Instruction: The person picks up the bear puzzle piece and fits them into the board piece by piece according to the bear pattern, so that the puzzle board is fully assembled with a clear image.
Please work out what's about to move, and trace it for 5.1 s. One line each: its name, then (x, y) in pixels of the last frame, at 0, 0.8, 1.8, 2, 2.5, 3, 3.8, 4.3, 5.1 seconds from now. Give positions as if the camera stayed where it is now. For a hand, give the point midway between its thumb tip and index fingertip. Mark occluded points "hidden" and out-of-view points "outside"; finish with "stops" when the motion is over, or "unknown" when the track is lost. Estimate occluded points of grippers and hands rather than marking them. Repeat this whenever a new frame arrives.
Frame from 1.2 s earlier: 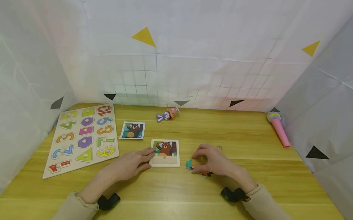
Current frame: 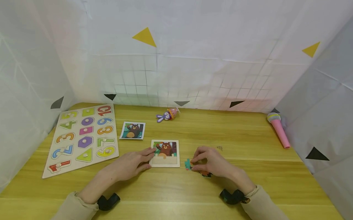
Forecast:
teal bear puzzle corner piece: (188, 164) (187, 164) (157, 159) (156, 159) (157, 158) (157, 158) stops
right hand: (194, 167) (192, 166) (163, 162) (162, 162) (162, 161) (161, 161) (163, 161) (164, 162) (166, 163)

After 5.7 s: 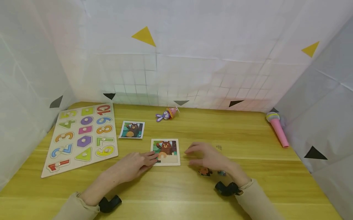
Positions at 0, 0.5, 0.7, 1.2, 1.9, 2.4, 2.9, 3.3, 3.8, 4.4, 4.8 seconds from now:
orange bear-belly puzzle piece: (205, 172) (205, 172) (205, 172) (205, 171) (204, 169) (203, 168) (202, 167) (195, 161) (185, 159) (169, 157) (163, 157)
right hand: (189, 160) (208, 165) (210, 168) (209, 172) (209, 171) (209, 170) (207, 169) (201, 163) (190, 161) (175, 161) (169, 161)

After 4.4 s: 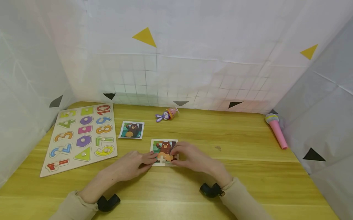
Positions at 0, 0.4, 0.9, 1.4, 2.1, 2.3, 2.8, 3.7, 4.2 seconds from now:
left hand: (159, 163) (159, 162) (160, 164) (161, 163) (161, 163) (162, 162) (165, 164) (170, 166) (170, 167)
right hand: (174, 161) (169, 161) (168, 162) (168, 161) (169, 160) (169, 160) (170, 160) (178, 160) (198, 156)

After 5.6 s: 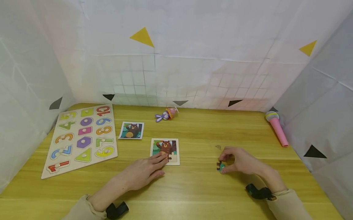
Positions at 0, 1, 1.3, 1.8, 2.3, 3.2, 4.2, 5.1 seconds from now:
brown and teal puzzle corner piece: (221, 166) (219, 164) (219, 164) (214, 162) (195, 160) (173, 157) stops
right hand: (224, 167) (221, 165) (221, 164) (217, 163) (197, 160) (175, 157) (177, 157) (178, 160)

